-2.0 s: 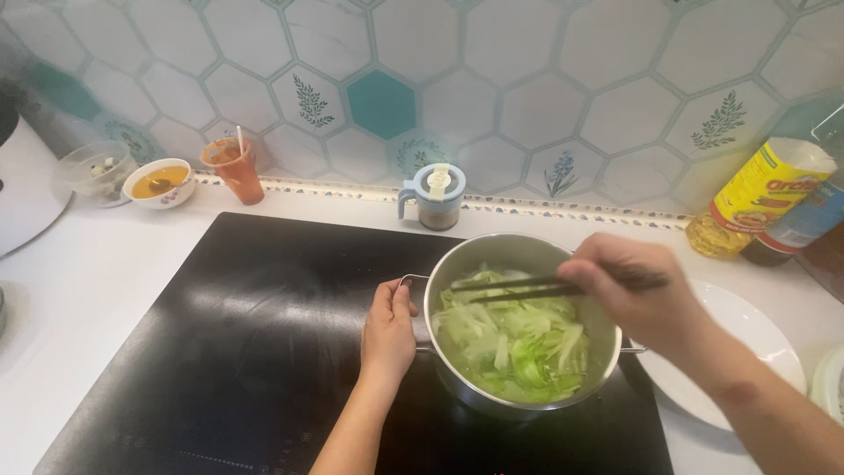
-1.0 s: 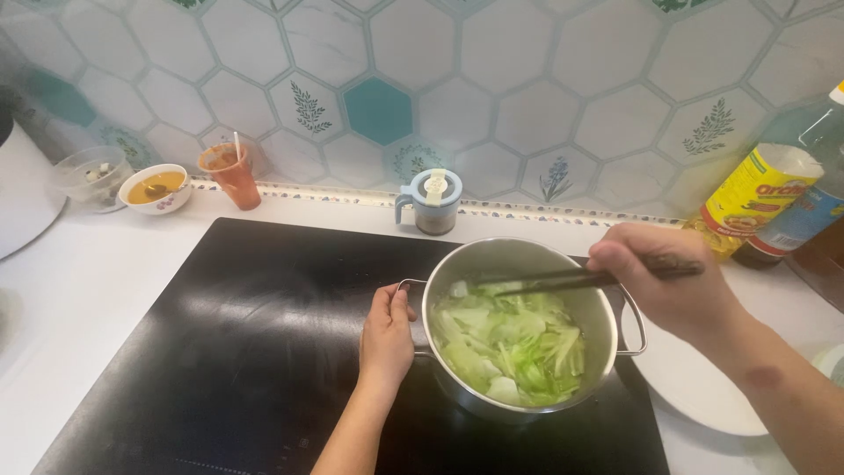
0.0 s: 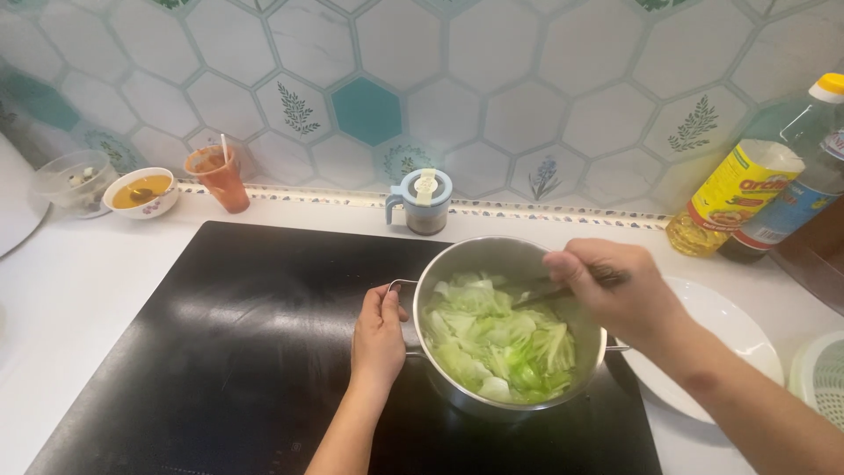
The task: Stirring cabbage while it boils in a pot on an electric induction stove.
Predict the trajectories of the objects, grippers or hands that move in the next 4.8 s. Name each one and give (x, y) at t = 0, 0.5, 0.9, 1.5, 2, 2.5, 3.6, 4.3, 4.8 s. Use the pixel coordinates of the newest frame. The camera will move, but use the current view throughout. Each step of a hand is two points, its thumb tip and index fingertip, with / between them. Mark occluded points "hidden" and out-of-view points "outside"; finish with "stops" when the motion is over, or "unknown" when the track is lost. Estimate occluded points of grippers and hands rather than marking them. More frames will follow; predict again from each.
pair of dark wooden chopsticks: (567, 286) (558, 284) (607, 290) (636, 265) (631, 295) (559, 320) (537, 306) (529, 298) (560, 290)
right hand: (555, 262)/(560, 272) (539, 255)/(546, 269) (593, 254)/(599, 269) (660, 210)/(662, 230) (641, 261)/(649, 276) (564, 318)/(571, 319) (556, 301)/(556, 305) (527, 306)/(535, 300) (551, 295)/(559, 290)

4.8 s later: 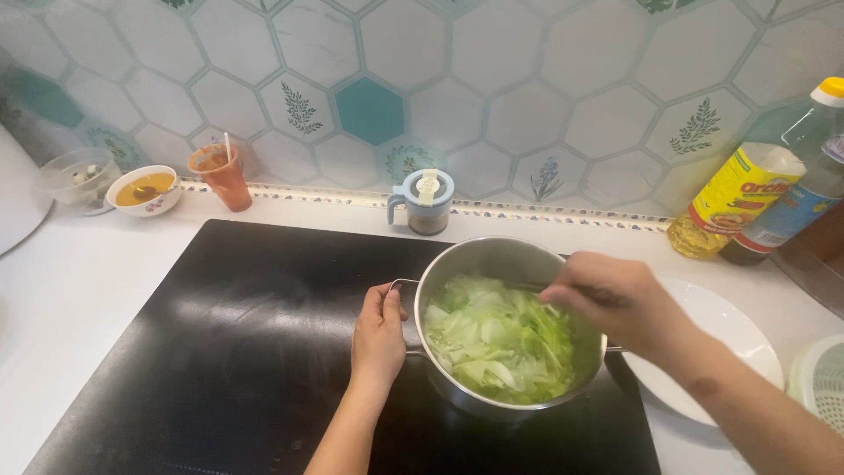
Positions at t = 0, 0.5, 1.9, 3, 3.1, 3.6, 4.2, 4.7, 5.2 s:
pair of dark wooden chopsticks: (561, 292) (606, 290) (577, 318) (569, 294) (556, 310) (534, 300) (562, 297) (578, 300) (556, 349)
right hand: (552, 297)/(560, 292) (592, 259)/(602, 272) (585, 305)/(583, 314) (571, 287)/(581, 290) (554, 311)/(579, 312) (536, 303)/(550, 302) (557, 287)/(572, 294) (568, 269)/(575, 284) (562, 346)/(568, 344)

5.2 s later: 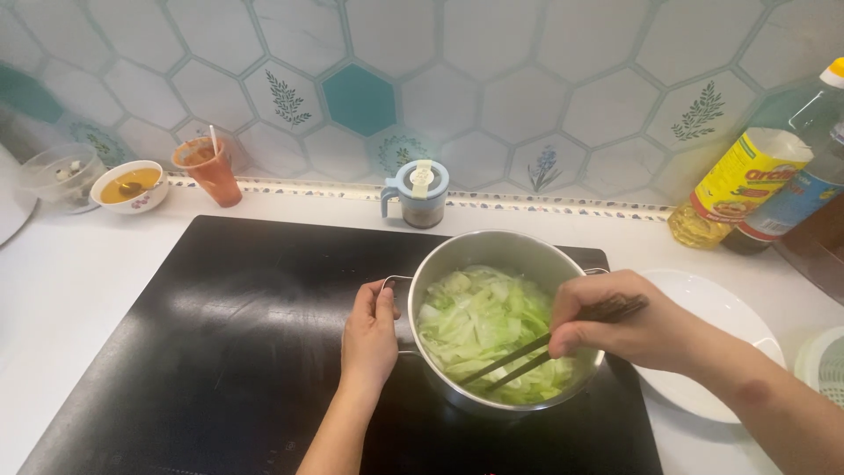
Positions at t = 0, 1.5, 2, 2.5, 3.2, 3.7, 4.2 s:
pair of dark wooden chopsticks: (554, 343) (532, 324) (514, 324) (592, 258) (572, 272) (583, 269) (605, 267)
right hand: (559, 340)/(566, 338) (532, 316)/(543, 322) (510, 314)/(517, 323) (600, 204)/(589, 230) (594, 233)/(583, 254) (590, 244)/(579, 264) (615, 233)/(602, 252)

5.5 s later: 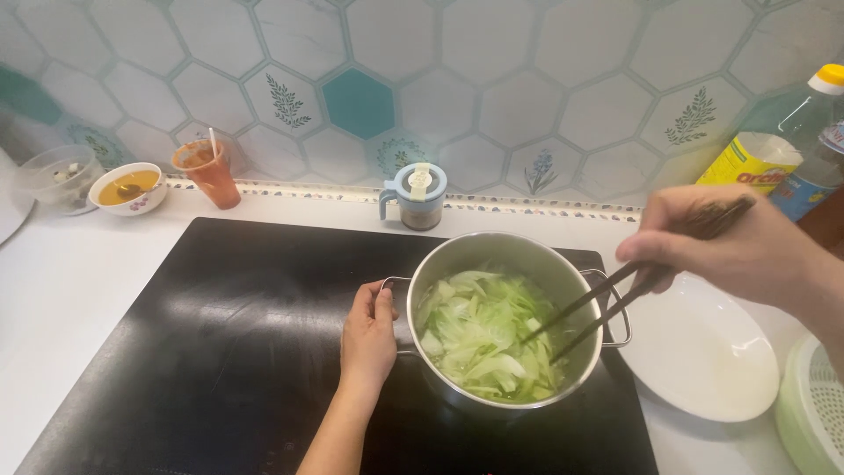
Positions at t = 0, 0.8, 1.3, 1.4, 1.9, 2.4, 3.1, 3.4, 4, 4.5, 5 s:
pair of dark wooden chopsticks: (630, 277) (626, 246) (639, 275) (606, 292) (612, 278) (587, 276) (576, 297) (594, 275) (625, 283) (607, 299) (614, 319)
right hand: (630, 233)/(644, 246) (630, 218)/(629, 234) (651, 239)/(645, 255) (617, 271)/(615, 281) (618, 246)/(616, 261) (593, 259)/(594, 265) (564, 285)/(594, 292) (586, 255)/(619, 268) (611, 219)/(628, 259) (606, 283)/(613, 289) (602, 263)/(612, 300)

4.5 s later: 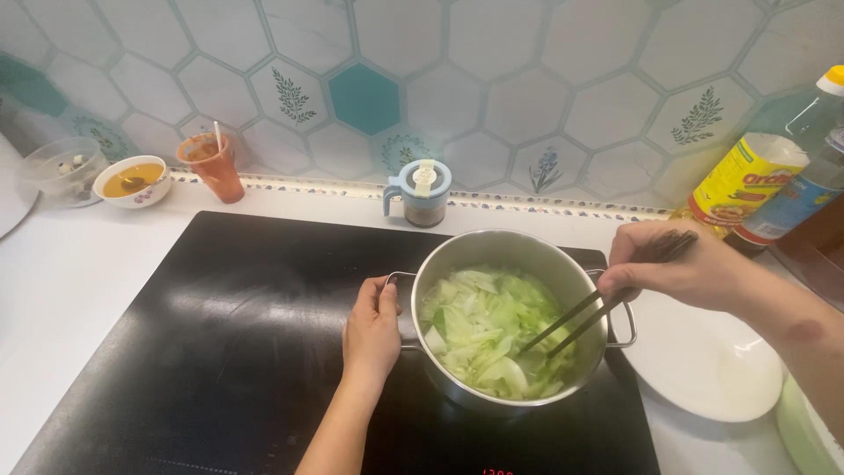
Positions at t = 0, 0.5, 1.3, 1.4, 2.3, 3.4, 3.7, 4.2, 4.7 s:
pair of dark wooden chopsticks: (611, 294) (617, 315) (621, 341) (618, 345) (636, 307) (621, 269) (623, 269) (615, 265) (605, 284)
left hand: (390, 285)/(393, 288) (392, 285)/(394, 287) (391, 285)/(393, 285) (391, 284)/(393, 284) (390, 283)/(392, 283) (448, 299)/(441, 288) (447, 297)/(440, 288) (449, 306)/(429, 262) (388, 284)/(385, 291)
right hand: (610, 279)/(616, 285) (606, 258)/(616, 295) (622, 324)/(628, 335) (619, 332)/(623, 343) (668, 251)/(647, 298) (717, 206)/(661, 257) (724, 206)/(661, 258) (666, 217)/(627, 252) (612, 263)/(600, 271)

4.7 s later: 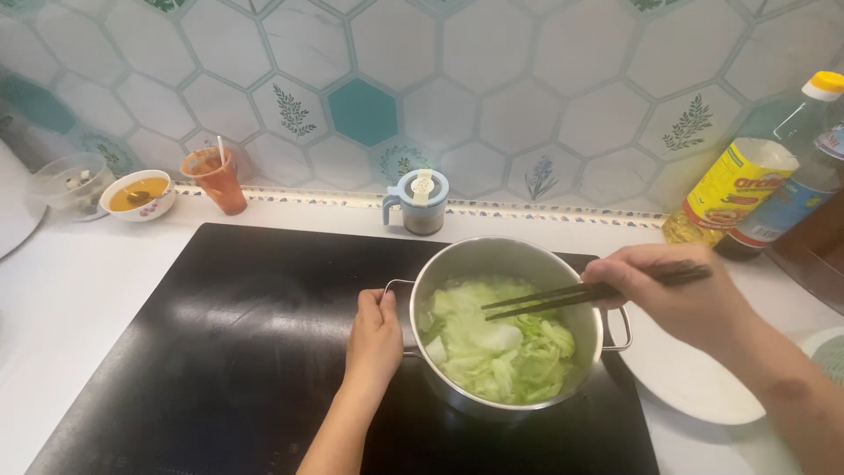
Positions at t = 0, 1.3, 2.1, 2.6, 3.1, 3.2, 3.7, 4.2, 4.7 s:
pair of dark wooden chopsticks: (596, 290) (578, 302) (632, 288) (594, 297) (591, 284) (599, 271) (585, 272) (615, 279) (630, 292)
right hand: (602, 270)/(591, 278) (569, 299)/(589, 305) (639, 267)/(639, 282) (602, 270)/(600, 282) (604, 259)/(603, 271) (604, 255)/(601, 264) (583, 277)/(584, 279) (603, 256)/(616, 273) (618, 248)/(615, 270)

